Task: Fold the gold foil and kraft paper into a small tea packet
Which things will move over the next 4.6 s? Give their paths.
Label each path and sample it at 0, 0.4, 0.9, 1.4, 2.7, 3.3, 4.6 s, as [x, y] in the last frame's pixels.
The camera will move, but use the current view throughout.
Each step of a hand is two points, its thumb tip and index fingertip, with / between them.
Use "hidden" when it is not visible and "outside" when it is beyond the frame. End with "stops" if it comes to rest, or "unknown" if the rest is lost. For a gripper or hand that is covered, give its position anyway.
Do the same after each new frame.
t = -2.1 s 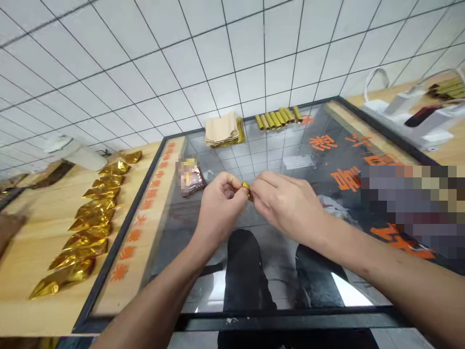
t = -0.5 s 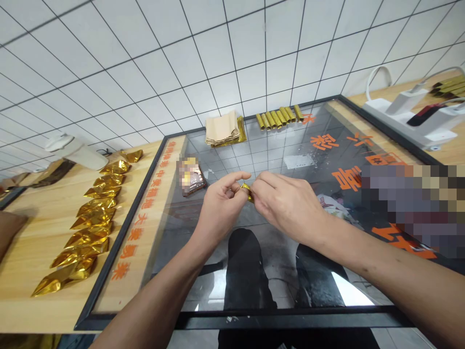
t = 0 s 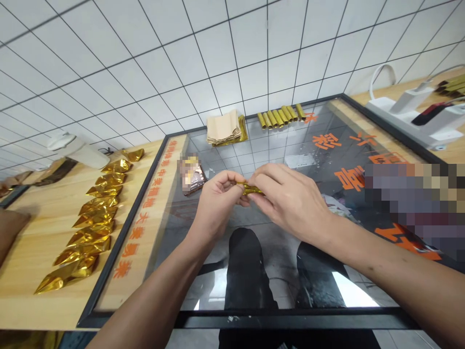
folded gold foil paper: [250, 189] [248, 192] [245, 181] [245, 177] [251, 170] [248, 168] [248, 165]
left hand: [251, 188]/[245, 184] [250, 187]/[243, 183] [257, 184]/[249, 177] [253, 183]/[246, 173] [234, 175]/[233, 167] [230, 170]/[228, 166] [233, 166]/[227, 169]
right hand: [255, 191]/[254, 191] [254, 194]/[252, 193] [264, 184]/[253, 185] [264, 182]/[251, 182] [270, 168]/[270, 150] [263, 169]/[273, 161] [267, 166]/[274, 150]

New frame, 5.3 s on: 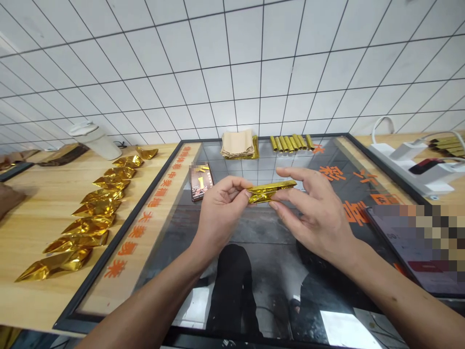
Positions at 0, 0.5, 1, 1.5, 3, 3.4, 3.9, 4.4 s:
folded gold foil paper: [269, 191] [271, 191] [270, 194] [269, 195] [266, 210] [266, 210] [268, 213] [267, 214]
left hand: [256, 190]/[252, 188] [257, 191]/[257, 190] [260, 200]/[263, 193] [264, 200]/[254, 186] [268, 205]/[261, 195] [267, 206]/[261, 195] [267, 204]/[264, 200] [266, 205]/[258, 207]

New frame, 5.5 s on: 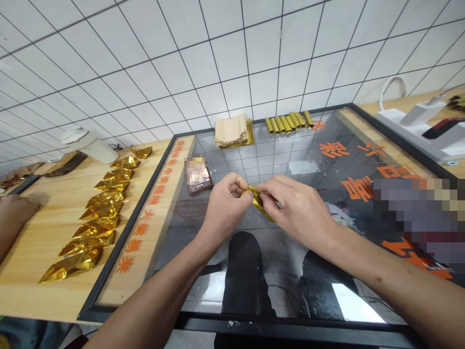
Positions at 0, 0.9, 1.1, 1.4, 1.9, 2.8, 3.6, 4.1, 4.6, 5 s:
folded gold foil paper: [260, 203] [256, 198] [255, 198] [255, 197] [254, 186] [255, 174] stops
left hand: [254, 194]/[246, 193] [260, 192]/[258, 188] [259, 192]/[256, 188] [259, 188]/[252, 180] [265, 188]/[261, 182] [253, 176]/[238, 173] [261, 185]/[250, 172] [256, 182]/[251, 170] stops
right hand: [267, 194]/[256, 194] [268, 195]/[257, 192] [267, 195]/[256, 191] [267, 195]/[256, 195] [270, 189]/[258, 186] [262, 186]/[267, 156] [271, 170]/[276, 164] [275, 164]/[277, 163] stops

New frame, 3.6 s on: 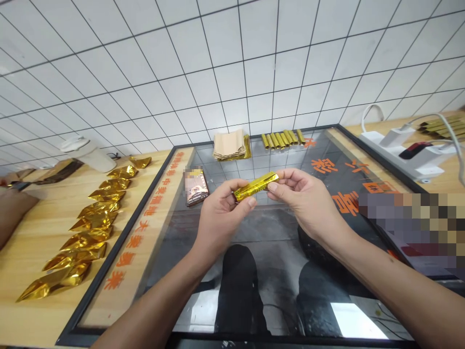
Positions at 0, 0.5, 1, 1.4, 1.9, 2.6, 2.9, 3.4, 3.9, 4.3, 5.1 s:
folded gold foil paper: [256, 186] [253, 185] [252, 185] [253, 186] [252, 190] [246, 195] [245, 196] [245, 197] [248, 198] [248, 198] [253, 204]
left hand: [258, 198]/[247, 186] [253, 195]/[249, 184] [254, 195]/[247, 184] [254, 194]/[249, 184] [253, 199]/[255, 188] [251, 196]/[256, 190] [250, 197]/[255, 191] [250, 198]/[255, 192] [253, 201]/[259, 194] [253, 201]/[257, 193] [255, 209]/[262, 195]
right hand: [266, 185]/[272, 179] [270, 179]/[272, 178] [272, 176]/[271, 178] [270, 178]/[271, 180] [267, 180]/[269, 183] [262, 186]/[267, 190] [261, 189]/[267, 193] [261, 189]/[265, 193] [259, 191]/[265, 197] stops

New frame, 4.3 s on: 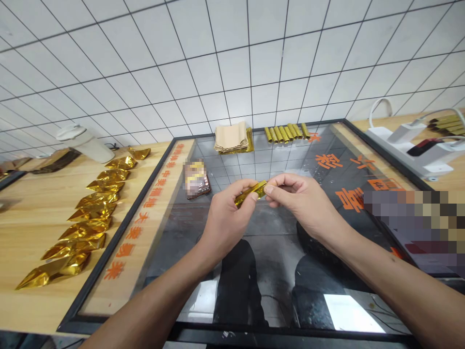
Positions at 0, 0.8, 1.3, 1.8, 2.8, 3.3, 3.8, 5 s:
folded gold foil paper: [251, 192] [256, 198] [257, 195] stops
left hand: [256, 195]/[261, 187] [258, 203]/[265, 189] [256, 200]/[264, 189] [257, 200]/[265, 189] [261, 195]/[266, 186] [255, 196]/[265, 186] [257, 202]/[264, 189] [257, 197]/[265, 199]

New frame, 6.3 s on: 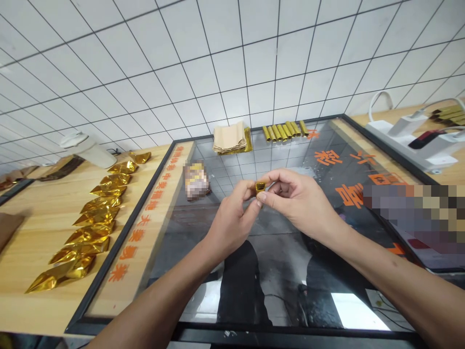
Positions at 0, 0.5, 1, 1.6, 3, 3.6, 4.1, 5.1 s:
left hand: [263, 197]/[263, 191] [258, 197]/[263, 189] [264, 200]/[270, 197] [262, 198]/[270, 194] [260, 193]/[259, 187] [263, 198]/[267, 203] [263, 192]/[265, 191] [256, 190]/[244, 179]
right hand: [258, 195]/[259, 189] [261, 193]/[260, 186] [261, 197]/[256, 184] [260, 196]/[257, 190] [260, 190]/[260, 174] [257, 198]/[263, 191] [257, 198]/[260, 187] [262, 194]/[269, 188]

